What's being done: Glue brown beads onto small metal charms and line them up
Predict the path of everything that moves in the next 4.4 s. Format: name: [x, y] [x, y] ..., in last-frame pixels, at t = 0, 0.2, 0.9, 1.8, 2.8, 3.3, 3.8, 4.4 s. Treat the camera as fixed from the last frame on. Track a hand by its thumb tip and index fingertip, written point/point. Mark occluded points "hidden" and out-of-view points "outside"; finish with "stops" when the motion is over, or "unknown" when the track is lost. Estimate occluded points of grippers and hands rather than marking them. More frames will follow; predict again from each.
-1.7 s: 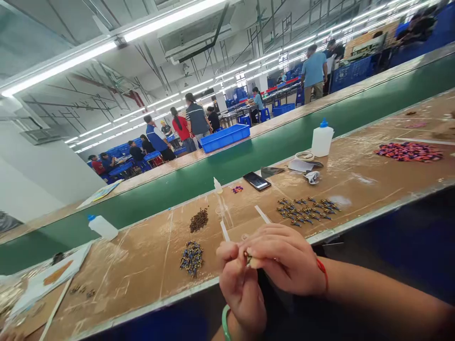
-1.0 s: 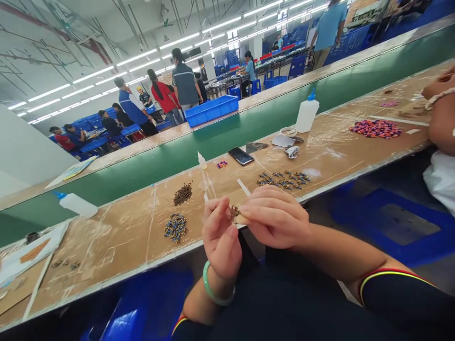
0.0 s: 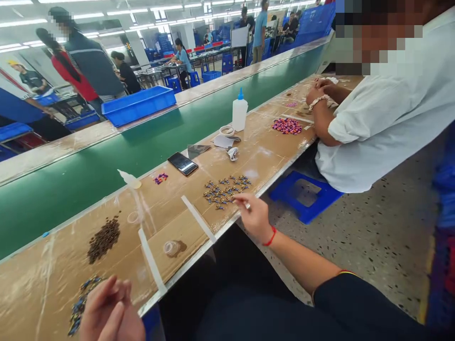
blue and gold metal charm with brown bead: [233, 200] [237, 174] hidden hidden hidden hidden hidden hidden
blue and gold metal charm: hidden hidden hidden hidden [143, 273] [145, 260] [146, 268] [146, 268]
left hand: [123, 294]/[107, 281] [119, 287]/[110, 280] outside [98, 338]/outside [149, 274]/[154, 269] [158, 260]/[157, 259] [116, 244]/[112, 243] [117, 238]/[114, 238]
right hand: [235, 199]/[231, 199] [238, 172]/[239, 174] [234, 171]/[239, 173] [214, 203]/[215, 200] unknown

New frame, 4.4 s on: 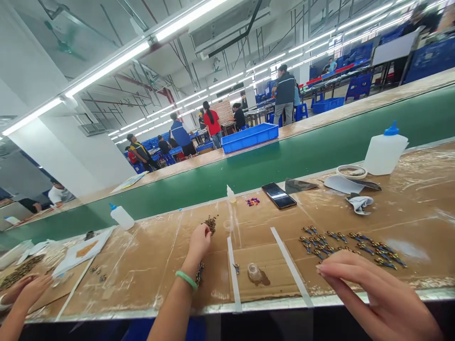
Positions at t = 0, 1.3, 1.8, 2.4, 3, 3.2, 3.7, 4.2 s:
left hand: [215, 230]/[213, 229] [271, 281]/[267, 278] [274, 280]/[273, 282] [275, 286]/[275, 284] [276, 293]/[271, 295] [274, 288]/[272, 290] [273, 285]/[268, 286] [238, 280]/[241, 282]
right hand: [327, 276]/[321, 275] [273, 279]/[267, 281] [283, 278]/[272, 280] [284, 281]/[277, 288] [276, 282]/[273, 277] [276, 278]/[270, 265] [270, 276]/[266, 266] [270, 265]/[268, 256]

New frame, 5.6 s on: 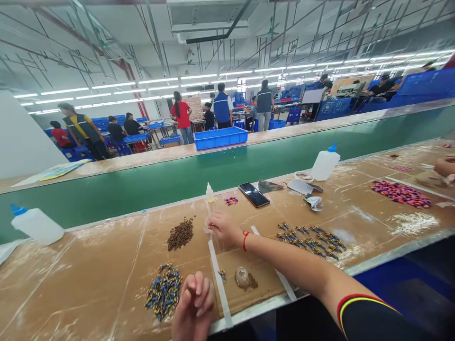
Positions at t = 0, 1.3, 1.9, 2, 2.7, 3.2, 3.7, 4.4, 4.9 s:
small brown bead: hidden [221, 321] [228, 323] [229, 324] [254, 326] [255, 323] [257, 322] [246, 317] [228, 307]
thin wooden toothpick: hidden [253, 274] [246, 270] [246, 271] [264, 315] [265, 314] [270, 318] [269, 250] [246, 264]
left hand: [185, 294]/[189, 296] [218, 324]/[220, 319] [228, 326]/[229, 326] [230, 326]/[231, 324] [258, 331]/[251, 325] [258, 333]/[253, 329] [260, 332]/[255, 329] [246, 322]/[247, 319] [229, 309]/[229, 309]
right hand: [204, 229]/[204, 223] [249, 262]/[255, 265] [240, 264]/[249, 269] [241, 262]/[250, 268] [267, 289]/[270, 300] [268, 294]/[270, 302] [279, 308]/[275, 318] [270, 254]/[271, 263] [242, 258]/[248, 263]

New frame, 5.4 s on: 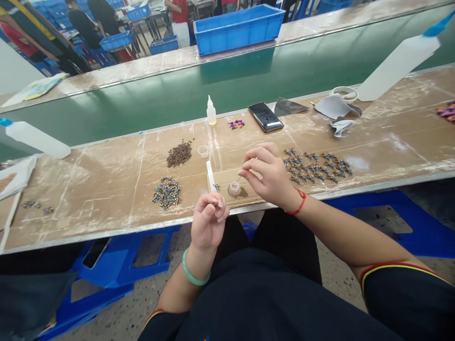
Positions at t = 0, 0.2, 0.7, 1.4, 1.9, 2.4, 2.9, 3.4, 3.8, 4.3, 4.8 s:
blue and gold metal charm: [217, 187] [217, 187] [217, 187] [217, 187] [217, 187] hidden hidden hidden [314, 216] hidden hidden
small brown bead: [215, 206] [219, 209] [222, 211] [218, 215] [191, 202] [184, 202] hidden hidden hidden [288, 240] [301, 264]
thin wooden toothpick: [240, 176] [235, 196] [231, 207] [242, 184] [204, 148] hidden hidden hidden hidden hidden hidden
left hand: [214, 206]/[215, 207] [218, 211]/[219, 209] [221, 214]/[221, 212] [219, 216]/[221, 216] [190, 203]/[195, 204] [181, 204]/[188, 205] [172, 218]/[177, 214] [185, 218]/[191, 216] [237, 225]/[238, 220] [296, 260]/[282, 240] [297, 267]/[291, 253]
right hand: [239, 170]/[244, 177] [243, 181]/[249, 190] [240, 194]/[241, 205] [252, 172]/[251, 183] [201, 140]/[205, 145] [214, 187]/[220, 183] [205, 190]/[207, 182] [217, 190]/[222, 184] [284, 200]/[273, 197] [327, 251]/[338, 268] [346, 285]/[329, 289]

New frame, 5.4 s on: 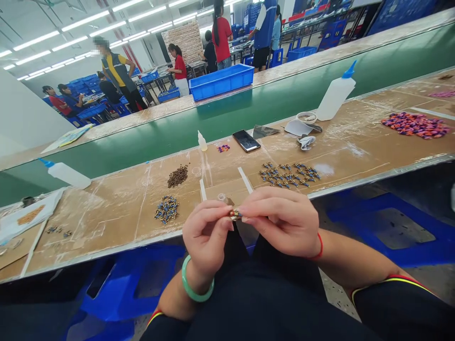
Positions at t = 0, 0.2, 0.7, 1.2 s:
blue and gold metal charm: [235, 215] [238, 213] [238, 216] [241, 222]
small brown bead: [232, 215] [234, 213] [236, 217] [238, 223]
left hand: [224, 220]/[231, 213] [226, 222]/[233, 213] [227, 233]/[235, 221] [230, 240]/[236, 224]
right hand: [246, 215]/[238, 220] [250, 217]/[239, 221] [254, 222]/[238, 233] [251, 243]/[240, 252]

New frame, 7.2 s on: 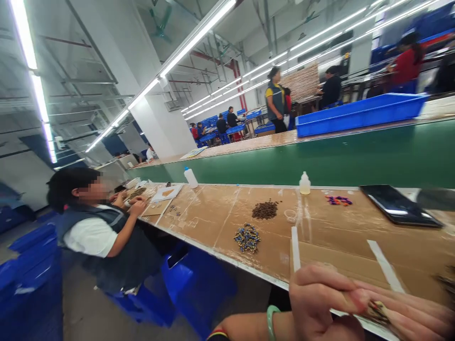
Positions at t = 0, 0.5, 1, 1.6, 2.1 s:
blue and gold metal charm: [378, 311] [385, 318] [392, 327] outside outside
small brown bead: [372, 307] hidden hidden outside outside

